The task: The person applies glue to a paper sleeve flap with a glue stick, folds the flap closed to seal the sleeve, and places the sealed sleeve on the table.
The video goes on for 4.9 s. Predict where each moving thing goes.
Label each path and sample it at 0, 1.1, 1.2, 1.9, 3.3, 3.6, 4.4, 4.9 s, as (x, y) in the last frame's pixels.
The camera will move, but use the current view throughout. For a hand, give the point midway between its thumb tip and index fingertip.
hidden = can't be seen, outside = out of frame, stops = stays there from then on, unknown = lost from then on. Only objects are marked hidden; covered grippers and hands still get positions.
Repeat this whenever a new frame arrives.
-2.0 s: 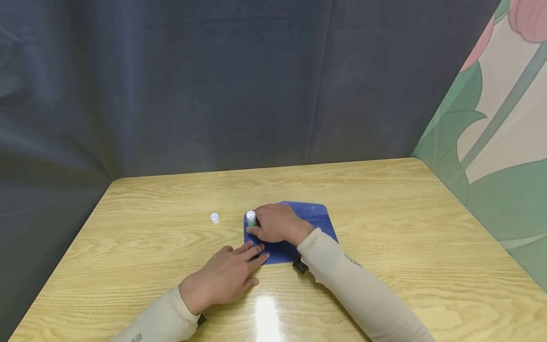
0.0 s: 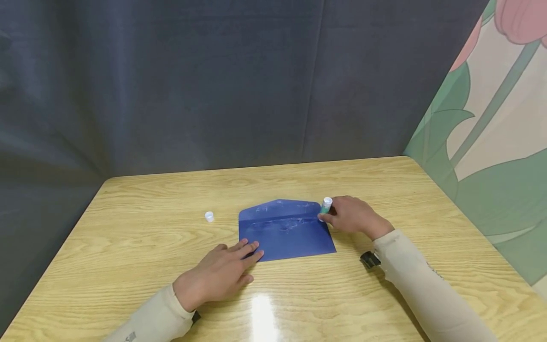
green and white glue stick: (325, 208) (315, 206) (318, 206) (318, 208) (327, 218) (325, 219) (326, 232) (319, 252)
left hand: (265, 265) (265, 264) (265, 264) (265, 263) (264, 264) (265, 264) (265, 262) (258, 225)
right hand: (332, 219) (323, 219) (325, 219) (323, 218) (332, 227) (325, 227) (327, 237) (320, 249)

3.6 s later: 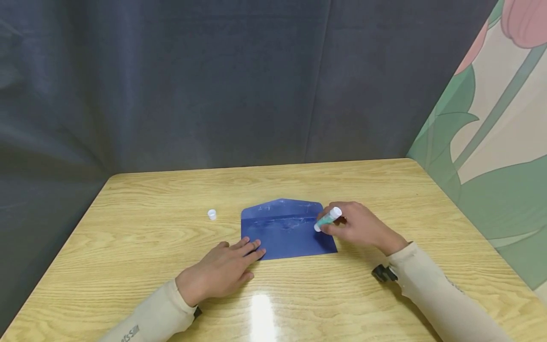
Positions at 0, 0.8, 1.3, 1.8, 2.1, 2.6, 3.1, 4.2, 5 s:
green and white glue stick: (327, 219) (328, 233) (321, 252) (318, 254) (318, 254) (318, 254) (318, 255) (313, 258) (312, 258)
left hand: (266, 262) (267, 261) (260, 224) (263, 218) (261, 219) (262, 231) (261, 234) (266, 235) (271, 238)
right hand: (327, 227) (328, 237) (322, 249) (320, 254) (320, 255) (320, 255) (319, 256) (314, 258) (313, 259)

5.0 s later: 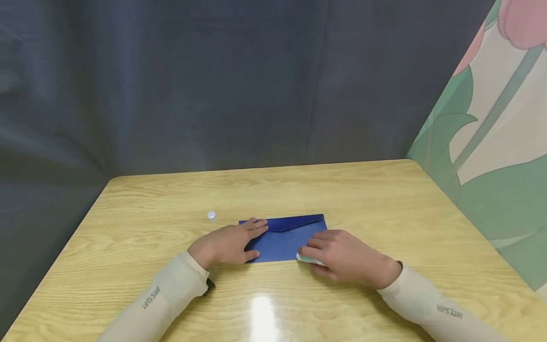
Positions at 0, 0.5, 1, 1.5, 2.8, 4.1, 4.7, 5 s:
left hand: (270, 240) (277, 247) (281, 238) (289, 240) (280, 243) (299, 240) (301, 238) (310, 234)

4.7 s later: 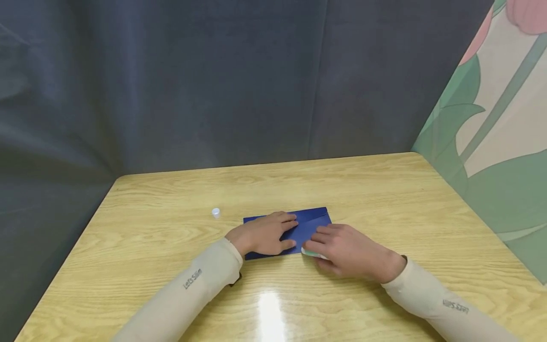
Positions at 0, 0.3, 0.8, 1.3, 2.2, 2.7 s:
green and white glue stick: (315, 255) (318, 253) (328, 252) stops
left hand: (305, 233) (314, 230) (318, 231) (320, 230) (318, 233) (316, 233)
right hand: (318, 257) (320, 256) (329, 253) stops

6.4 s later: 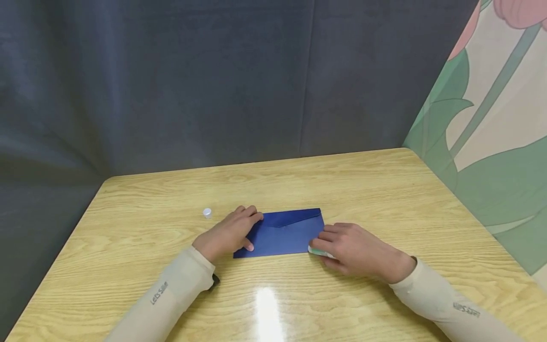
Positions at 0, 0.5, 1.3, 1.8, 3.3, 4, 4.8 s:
left hand: (266, 233) (268, 235) (272, 236) (273, 236) (282, 231) (276, 231) (291, 230)

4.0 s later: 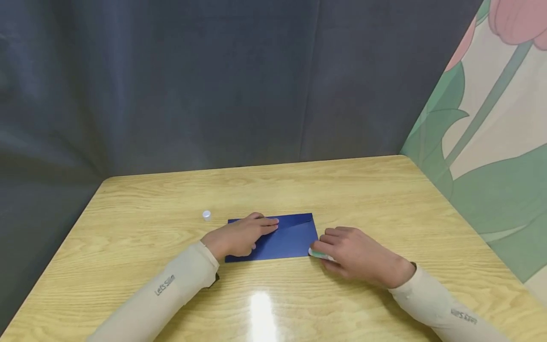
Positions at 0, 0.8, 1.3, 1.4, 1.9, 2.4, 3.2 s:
left hand: (274, 235) (290, 233) (285, 231) (284, 231) (281, 236) (294, 232) (282, 238)

